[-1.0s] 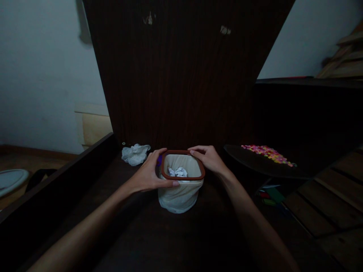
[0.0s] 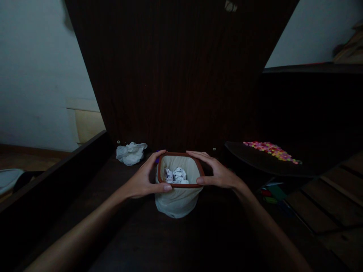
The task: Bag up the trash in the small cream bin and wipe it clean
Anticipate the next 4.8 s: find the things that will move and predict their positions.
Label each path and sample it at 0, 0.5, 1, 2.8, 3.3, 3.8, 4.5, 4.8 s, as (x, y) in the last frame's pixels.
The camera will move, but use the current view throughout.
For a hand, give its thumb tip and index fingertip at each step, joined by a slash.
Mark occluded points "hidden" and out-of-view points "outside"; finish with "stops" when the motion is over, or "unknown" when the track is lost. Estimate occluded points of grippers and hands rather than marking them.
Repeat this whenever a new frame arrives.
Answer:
brown square rim ring: (180, 169) (182, 170) (181, 171) (197, 152) (194, 145) stops
small cream bin: (179, 185) (180, 186) (180, 187) (195, 162) (192, 154) stops
white plastic bin liner: (178, 193) (178, 193) (178, 193) (195, 167) (191, 159) (189, 159) stops
right hand: (194, 183)/(186, 153) (194, 185)/(186, 153) (193, 187)/(186, 153) (201, 147)/(191, 152) unknown

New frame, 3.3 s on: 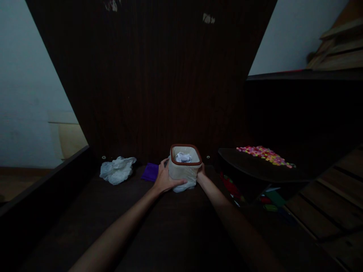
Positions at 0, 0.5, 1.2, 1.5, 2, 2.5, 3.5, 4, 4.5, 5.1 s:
left hand: (186, 182)/(176, 160) (180, 185)/(169, 156) (152, 188)/(151, 179) (146, 210)/(149, 195) (146, 232)/(153, 207) (144, 235)/(153, 208) stops

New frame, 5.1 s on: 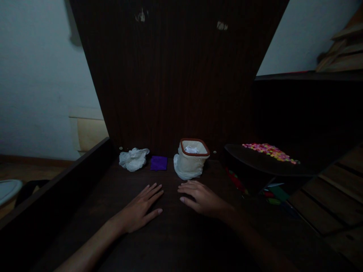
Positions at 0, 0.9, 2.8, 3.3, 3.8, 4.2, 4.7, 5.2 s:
brown square rim ring: (195, 147) (193, 147) (161, 185) (160, 183) (156, 157) (192, 135) (195, 160) (198, 166)
small cream bin: (193, 157) (191, 158) (158, 196) (156, 196) (161, 196) stops
white plastic bin liner: (190, 163) (188, 164) (157, 206) (154, 208) (162, 207) (165, 207) stops
right hand: (181, 200)/(175, 193) (192, 159)/(188, 156) (150, 209)/(153, 208) (152, 198)/(153, 202) (163, 149)/(160, 156) (200, 138)/(199, 140) (203, 151)/(204, 156) (206, 156)/(205, 159)

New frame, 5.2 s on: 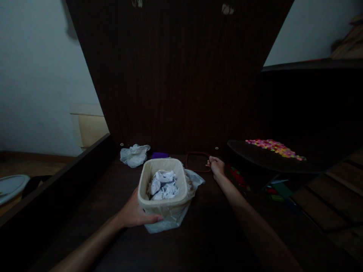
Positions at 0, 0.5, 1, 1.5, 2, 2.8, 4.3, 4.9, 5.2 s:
white plastic bin liner: (166, 202) (166, 203) (165, 203) (166, 203) (165, 201) (158, 193) (162, 171) (170, 171) (164, 173)
left hand: (163, 219)/(159, 174) (163, 219)/(159, 175) (163, 220)/(159, 174) (162, 218)/(158, 176) (160, 217)/(151, 172) (150, 212)/(134, 157) (160, 141)/(161, 142) (161, 180)/(154, 183) (154, 159)/(152, 162)
right hand: (208, 153)/(207, 155) (210, 164)/(209, 158) (218, 175)/(216, 173) (217, 191)/(224, 197) (208, 195)/(210, 197) (185, 198)/(181, 184) (169, 150)/(175, 129) (181, 143)/(189, 160) (182, 151)/(178, 154)

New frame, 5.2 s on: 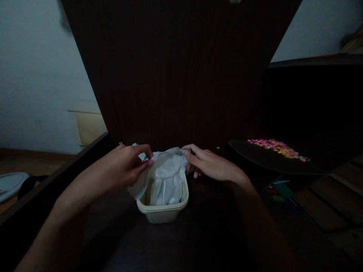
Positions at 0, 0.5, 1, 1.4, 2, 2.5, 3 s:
white plastic bin liner: (164, 175) (164, 170) (167, 170) (171, 161) (168, 153) (169, 156) (163, 153)
left hand: (154, 161)/(152, 164) (148, 142)/(150, 137) (170, 146)/(168, 130) (157, 138)/(151, 134) (160, 136)/(160, 119) (147, 131)/(140, 127) (174, 160)/(171, 135)
right hand: (183, 153)/(178, 155) (173, 161)/(176, 141) (167, 146)/(167, 133) (189, 128)/(182, 134) (175, 142)/(173, 125) (187, 127)/(189, 126) (170, 132)/(169, 131)

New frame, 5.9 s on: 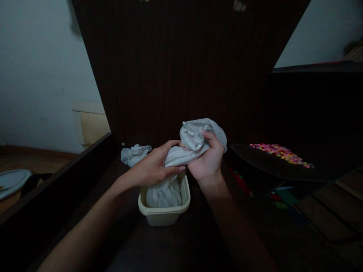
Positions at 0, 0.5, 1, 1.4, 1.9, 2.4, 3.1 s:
white plastic bin liner: (181, 156) (183, 158) (177, 163) (175, 169) (194, 192) (181, 205) (163, 200)
left hand: (186, 170)/(186, 148) (180, 164)/(183, 167) (182, 163)/(183, 167) (183, 173)/(184, 158) (172, 161)/(162, 160) (190, 179)/(178, 167) (170, 161)/(177, 164)
right hand: (200, 129)/(200, 134) (223, 132)/(227, 129) (191, 160)/(180, 131) (187, 162)/(168, 146) (175, 160)/(165, 139) (169, 146)/(159, 151) (172, 144)/(168, 158)

